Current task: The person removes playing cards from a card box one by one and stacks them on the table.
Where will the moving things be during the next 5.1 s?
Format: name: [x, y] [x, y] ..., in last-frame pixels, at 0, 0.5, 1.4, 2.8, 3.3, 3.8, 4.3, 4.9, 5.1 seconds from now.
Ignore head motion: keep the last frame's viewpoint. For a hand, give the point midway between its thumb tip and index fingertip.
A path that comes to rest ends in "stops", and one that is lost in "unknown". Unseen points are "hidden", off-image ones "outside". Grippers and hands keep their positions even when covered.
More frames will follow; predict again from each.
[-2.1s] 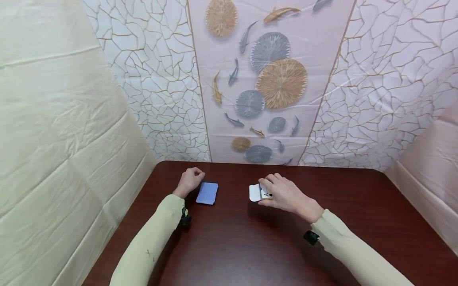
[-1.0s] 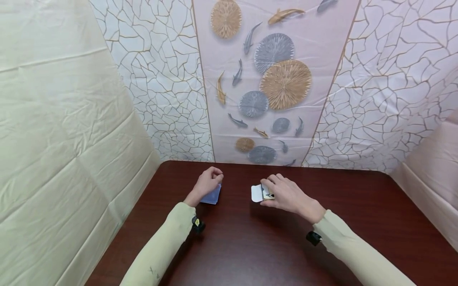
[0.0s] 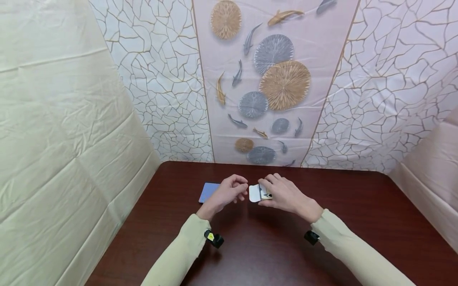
blue-backed playing card: hidden hidden hidden [257, 190] [256, 191] [254, 191] [252, 190] [247, 189] [244, 187]
left hand: [251, 183] [258, 187] [262, 190] [261, 190] [258, 189] [253, 188] [248, 186] [241, 182] [238, 179]

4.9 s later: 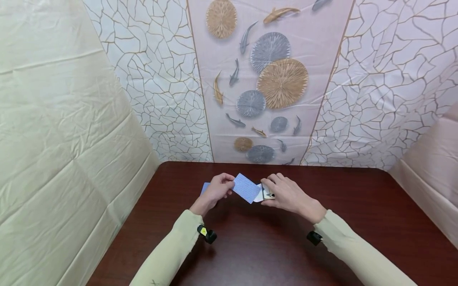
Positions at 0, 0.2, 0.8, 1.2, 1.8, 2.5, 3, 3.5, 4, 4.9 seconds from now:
blue-backed playing card: [246, 188] [243, 186] [229, 186] [222, 184] [213, 186] [208, 190] [209, 191] stops
left hand: [240, 181] [237, 178] [227, 174] [222, 172] [216, 173] [212, 177] [213, 179] [214, 181] [214, 182] [213, 173]

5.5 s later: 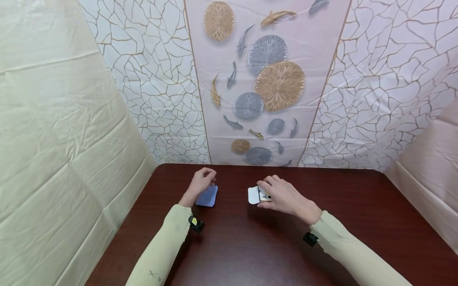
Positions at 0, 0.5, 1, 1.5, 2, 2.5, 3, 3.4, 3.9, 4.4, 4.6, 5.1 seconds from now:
left hand: [220, 172] [231, 174] [240, 178] [250, 184] [255, 190] [258, 192] [258, 194] [259, 195] [257, 195] [256, 194] [255, 194] [252, 193]

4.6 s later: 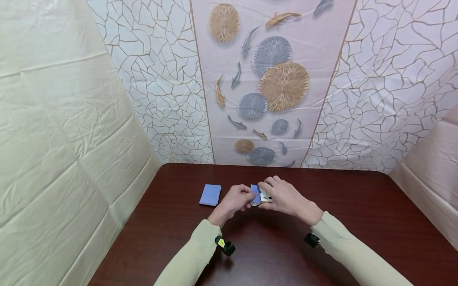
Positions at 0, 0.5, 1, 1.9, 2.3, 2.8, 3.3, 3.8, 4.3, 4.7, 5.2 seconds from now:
blue-backed playing card: [255, 195] [255, 193] [252, 193] [249, 191] [244, 189] [236, 190] [230, 189] [224, 187] [216, 188] [213, 190] [211, 192]
left hand: [259, 194] [255, 192] [249, 191] [244, 187] [238, 185] [230, 181] [227, 176] [224, 174] [218, 175] [215, 178] [215, 179]

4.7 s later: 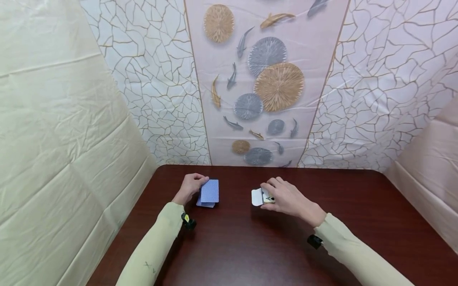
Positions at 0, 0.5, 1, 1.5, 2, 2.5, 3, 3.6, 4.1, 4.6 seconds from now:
left hand: [212, 179] [212, 180] [211, 182] [212, 184] [213, 184] [211, 179] [214, 176] [221, 174] [231, 175] [241, 178]

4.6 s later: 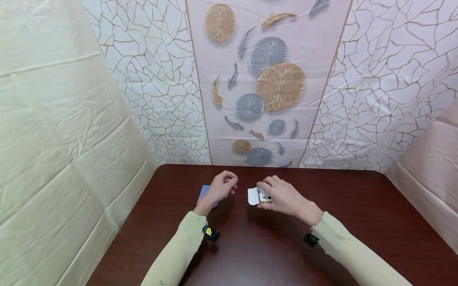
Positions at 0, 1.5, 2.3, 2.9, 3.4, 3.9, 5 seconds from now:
left hand: [241, 178] [260, 193] [259, 196] [258, 196] [254, 193] [251, 190] [241, 186]

